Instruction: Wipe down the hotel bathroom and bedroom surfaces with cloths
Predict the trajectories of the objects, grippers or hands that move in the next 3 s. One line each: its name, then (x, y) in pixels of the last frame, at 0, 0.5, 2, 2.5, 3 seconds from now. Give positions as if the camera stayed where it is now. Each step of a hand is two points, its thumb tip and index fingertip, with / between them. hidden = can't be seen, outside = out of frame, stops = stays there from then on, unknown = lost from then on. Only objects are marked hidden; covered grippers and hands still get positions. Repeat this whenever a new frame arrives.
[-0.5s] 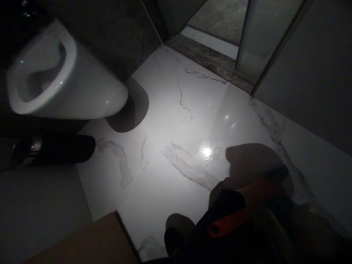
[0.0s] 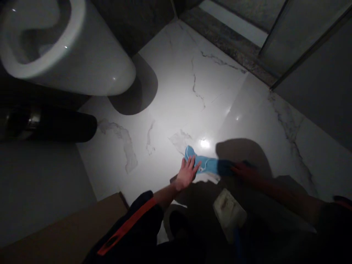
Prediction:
blue cleaning cloth: (216, 166) (227, 154) (204, 258) outside (240, 208)
left hand: (195, 172)/(201, 164) (208, 141)/(214, 138) outside unknown
right hand: (239, 173)/(230, 169) (232, 163)/(228, 158) (219, 253)/(214, 245) (205, 260)/(201, 254) (246, 204)/(235, 195)

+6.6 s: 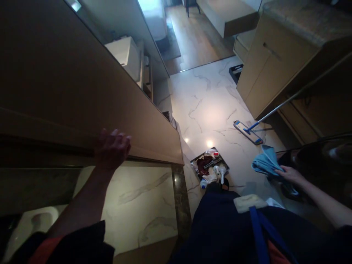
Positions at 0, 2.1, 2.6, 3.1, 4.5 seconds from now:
blue cleaning cloth: (266, 163) (190, 105) (184, 115) (188, 125) hidden
dark brown cloth: (203, 164) (203, 164) (203, 164) (203, 164) (184, 76)
brown wooden door: (77, 92) (58, 104) stops
left hand: (131, 142)/(131, 137) (189, 103)/(187, 107) (183, 116)/(181, 116) (187, 125)/(185, 126) (171, 44)/(170, 50)
right hand: (274, 171)/(274, 172) (190, 101)/(191, 106) (205, 102)/(207, 104) (218, 101)/(221, 104) unknown

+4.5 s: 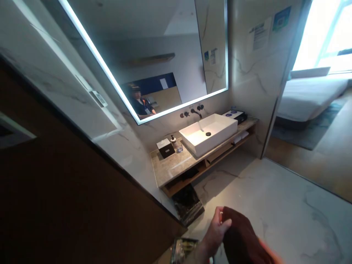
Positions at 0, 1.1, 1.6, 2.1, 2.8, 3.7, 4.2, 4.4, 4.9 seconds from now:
dark brown cloth: (241, 238) (211, 137) (211, 137) (211, 137) (211, 137) (211, 137) (214, 126) (206, 130) (188, 137)
clear drinking glass with blue base: (179, 147) (179, 147) (178, 146) (176, 139) (202, 124) (201, 125) (195, 131) (196, 135) (191, 133)
left hand: (233, 222)/(228, 214) (182, 146)/(181, 149) (181, 146)/(174, 148) (181, 136)/(174, 138) unknown

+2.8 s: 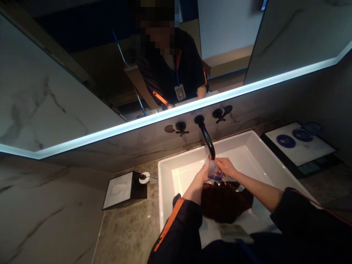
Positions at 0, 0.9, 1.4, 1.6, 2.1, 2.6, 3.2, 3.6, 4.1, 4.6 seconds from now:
dark brown cloth: (225, 202) (225, 202) (239, 176) (219, 178) (177, 182) (191, 179) (206, 177) (226, 156) (256, 196) (214, 192)
clear drinking glass with blue base: (215, 171) (211, 169) (191, 190) (187, 217) (173, 227) (182, 181) (179, 177) stops
right hand: (215, 158)/(219, 165) (217, 179)/(208, 176) (241, 163)/(241, 159) unknown

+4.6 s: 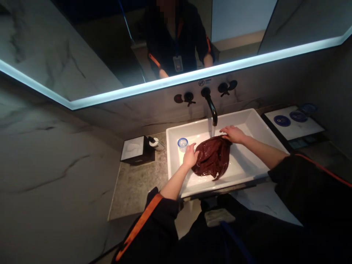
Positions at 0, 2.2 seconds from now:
dark brown cloth: (212, 157) (206, 147)
right hand: (224, 139)/(223, 136) (216, 135)/(216, 133)

